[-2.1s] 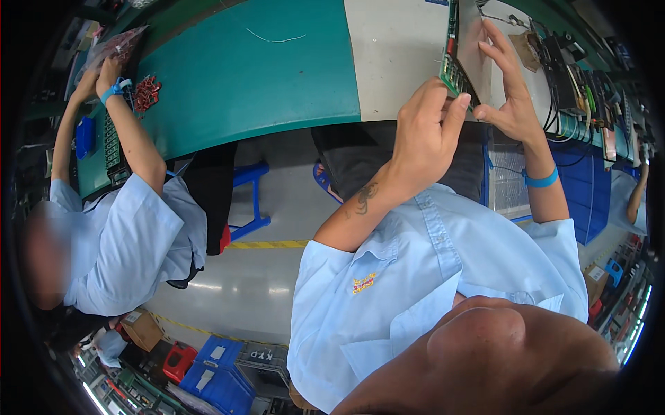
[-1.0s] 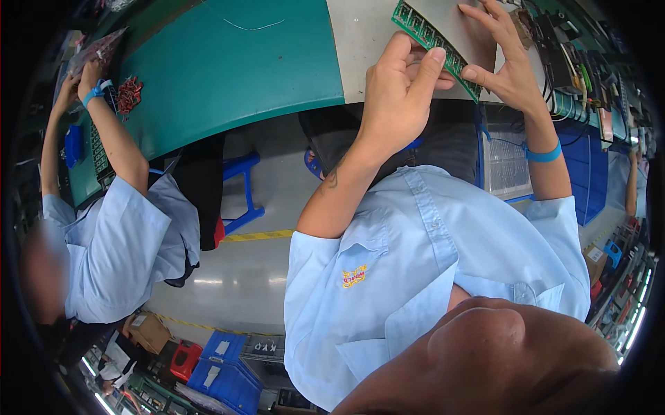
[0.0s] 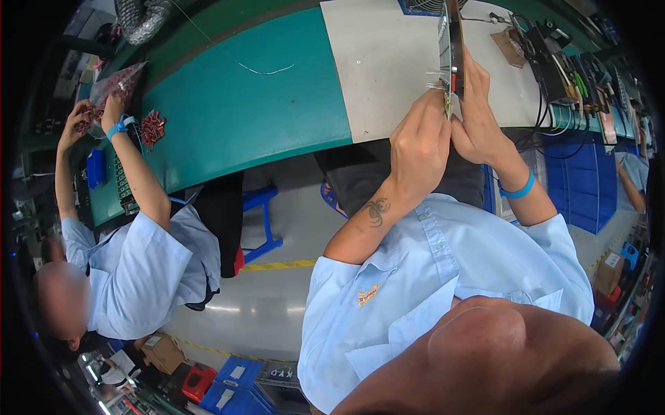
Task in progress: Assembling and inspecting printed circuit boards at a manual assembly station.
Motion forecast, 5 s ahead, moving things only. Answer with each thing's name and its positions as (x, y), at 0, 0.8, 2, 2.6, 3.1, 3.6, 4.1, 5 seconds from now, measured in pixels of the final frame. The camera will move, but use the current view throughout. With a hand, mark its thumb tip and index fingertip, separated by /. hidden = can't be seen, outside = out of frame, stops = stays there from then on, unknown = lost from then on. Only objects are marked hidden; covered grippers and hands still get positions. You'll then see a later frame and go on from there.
green circuit board panel: (446, 57) (453, 62) (378, 74) (325, 67) stops
orange plate with foam pads and grey back: (457, 47) (467, 49) (471, 59) (394, 109) (384, 100) (386, 79) (389, 81) (392, 79)
thin black foam strip: hidden hidden hidden hidden hidden (389, 60) (388, 74) (390, 78)
left hand: (448, 109)/(445, 94) (443, 124)/(443, 101) (347, 88)/(349, 90) (346, 118)/(355, 102) (345, 113)/(352, 98) (366, 102)/(368, 91) (368, 105)/(369, 92) (374, 100)/(370, 81)
right hand: (453, 113)/(451, 50) (464, 86)/(466, 47) (527, 59)/(507, 51) (443, 40)/(429, 37) outside (440, 72)/(427, 61) (434, 85)/(419, 78) (436, 92)/(423, 85)

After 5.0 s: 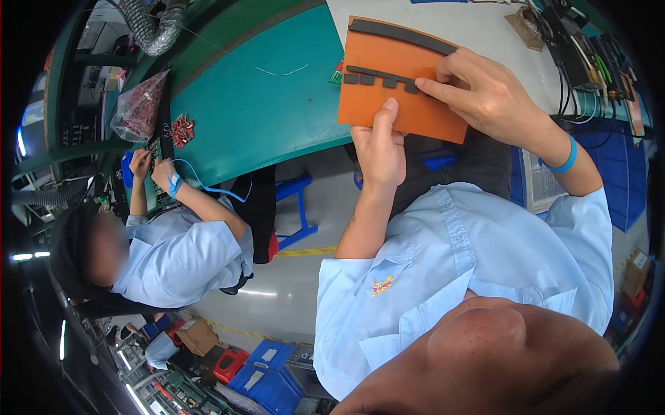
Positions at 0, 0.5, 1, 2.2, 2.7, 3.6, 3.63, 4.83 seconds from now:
orange plate with foam pads and grey back: (403, 79) (401, 80) (403, 84) (412, 92) (410, 92) (412, 102) (411, 102) (410, 107)
thin black foam strip: (400, 79) (401, 83) (405, 89) (405, 87) (411, 101) (410, 111) stops
left hand: (387, 102)/(383, 82) (391, 92)/(375, 72) (396, 89)/(376, 73) (421, 98)/(399, 82) (396, 96)/(378, 77) (371, 92)/(375, 83) (370, 92)/(375, 83) (353, 98)/(374, 84)
right hand: (448, 90)/(434, 84) (450, 96)/(432, 89) (448, 100)/(430, 91) (422, 101)/(400, 84) (438, 77)/(446, 32) (434, 117)/(426, 68) (434, 118)/(427, 68) (450, 127)/(434, 72)

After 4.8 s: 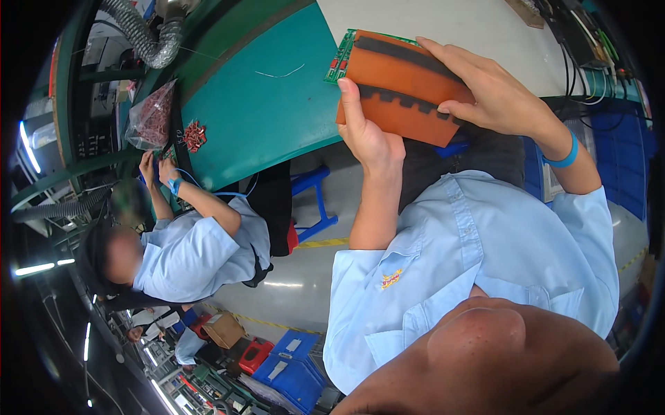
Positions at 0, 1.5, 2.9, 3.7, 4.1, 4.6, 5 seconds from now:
green circuit board panel: (342, 57) (357, 55) (389, 54) (429, 25) (428, 30) (432, 31) (434, 33)
orange plate with foam pads and grey back: (401, 88) (447, 9) (406, 23) (431, 16) (445, 13) (453, 16) (453, 16)
left hand: (336, 85)/(359, 68) (316, 78)/(311, 75) (389, 61)/(370, 40) (436, 101)/(425, 75) (440, 107)/(429, 80) (443, 105)/(433, 80) (441, 105)/(435, 79)
right hand: (450, 106)/(422, 46) (469, 41)/(456, 2) (431, 83)/(409, 28) unknown

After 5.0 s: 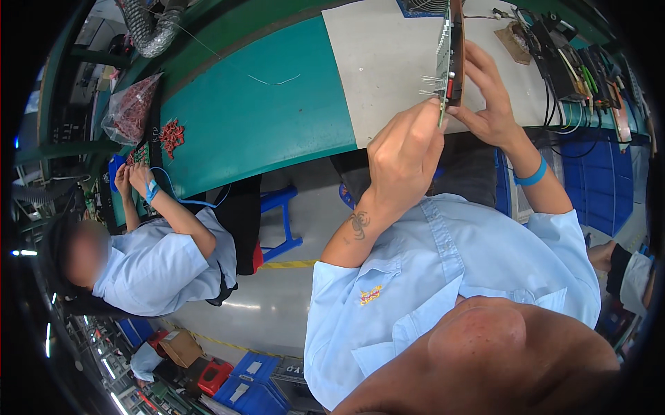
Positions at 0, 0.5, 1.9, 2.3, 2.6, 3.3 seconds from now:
green circuit board panel: (444, 62) (470, 73) (456, 71) (426, 54) (410, 71) (401, 63)
orange plate with foam pads and grey back: (457, 50) (495, 73) (476, 75) (435, 55) (441, 60) (439, 53)
left hand: (436, 128)/(440, 103) (434, 125)/(450, 104) (434, 111)/(435, 93) (419, 83)/(418, 60) (400, 35)/(393, 23) (369, 24)/(376, 17)
right hand: (447, 104)/(453, 55) (445, 97)/(489, 52) (430, 86)/(474, 45) (422, 86)/(456, 40) (426, 75)/(439, 32) (423, 59)/(429, 22)

